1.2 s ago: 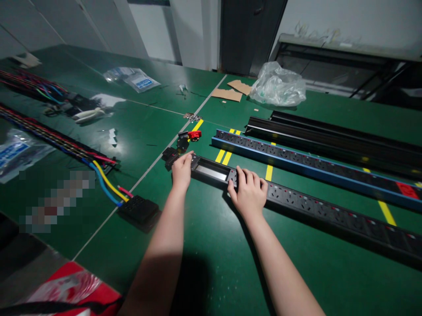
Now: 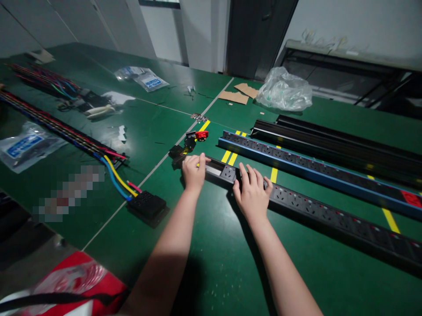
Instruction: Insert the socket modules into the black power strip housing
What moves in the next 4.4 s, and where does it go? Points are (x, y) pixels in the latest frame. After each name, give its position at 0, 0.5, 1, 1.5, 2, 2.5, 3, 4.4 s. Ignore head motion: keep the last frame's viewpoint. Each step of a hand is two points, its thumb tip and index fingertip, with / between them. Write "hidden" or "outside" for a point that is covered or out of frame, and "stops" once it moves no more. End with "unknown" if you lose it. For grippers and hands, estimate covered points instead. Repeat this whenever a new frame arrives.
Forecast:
black socket module: (178, 162) (181, 159) (186, 158) (193, 158) (196, 159) (200, 161) (207, 164) (206, 166)
left hand: (204, 155)/(210, 161) (185, 158)/(184, 156) (188, 157)/(186, 155) (198, 157)/(194, 154) (190, 153)/(192, 149) (194, 152)/(202, 152) (208, 160)/(203, 157) (209, 159)/(202, 161)
right hand: (237, 181)/(241, 164) (227, 174)/(229, 168) (227, 170)/(233, 169) (229, 172)/(234, 170) (232, 174)/(234, 166) stops

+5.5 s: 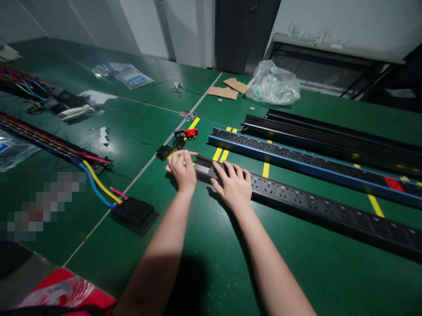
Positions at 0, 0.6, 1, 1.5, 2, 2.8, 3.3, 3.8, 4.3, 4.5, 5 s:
black socket module: (164, 152) (176, 154) (175, 153) (182, 154) (188, 160) (188, 158) (190, 160) (191, 160) (196, 162) (198, 163) (205, 168)
left hand: (187, 153)/(196, 154) (185, 158)/(173, 150) (172, 153)/(168, 148) (182, 149)/(179, 148) (188, 154)/(189, 149) (177, 147)/(190, 150) (187, 153)/(191, 151) (189, 154)/(191, 151) (200, 158)/(195, 153) (202, 159)/(196, 160) (189, 150)/(198, 157)
right hand: (214, 179)/(215, 163) (212, 171)/(221, 160) (213, 168)/(222, 165) (215, 170)/(221, 164) (215, 170)/(220, 163) (215, 170)/(220, 163) (215, 170)/(220, 163) (215, 170)/(220, 163) (215, 171)/(220, 162) (215, 169)/(220, 162) (206, 176)/(206, 159)

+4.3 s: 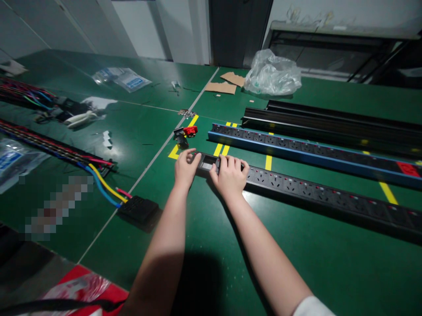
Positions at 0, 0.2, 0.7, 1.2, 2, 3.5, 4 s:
black socket module: (196, 159) (198, 160) (206, 164) (209, 162) hidden hidden hidden
black socket module: (182, 141) (182, 141) (182, 141) (182, 141) (180, 144) (183, 153) (188, 157)
left hand: (200, 155)/(195, 150) (202, 155)/(196, 157) (188, 147)/(198, 154) (181, 147)/(190, 150) (183, 147)/(184, 148) (174, 148)/(176, 145) (177, 144)/(189, 148)
right hand: (215, 166)/(220, 158) (215, 165)/(220, 157) (207, 171)/(205, 155) (202, 162)/(217, 157) (212, 162)/(216, 159) (222, 165)/(221, 157) (223, 167)/(224, 156)

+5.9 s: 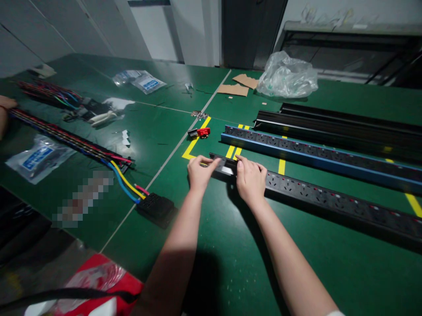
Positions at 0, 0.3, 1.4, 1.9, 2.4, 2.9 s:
black socket module: (217, 164) (229, 169) (233, 166) stops
black socket module: (193, 133) (193, 133) (193, 134) (193, 147) (193, 154) (202, 158)
left hand: (222, 161)/(215, 164) (233, 163)/(228, 171) (203, 138)/(188, 127) (200, 145)/(197, 144) (201, 156)/(191, 148) (199, 149)/(202, 149)
right hand: (240, 163)/(235, 158) (239, 163)/(235, 158) (227, 165)/(237, 163) stops

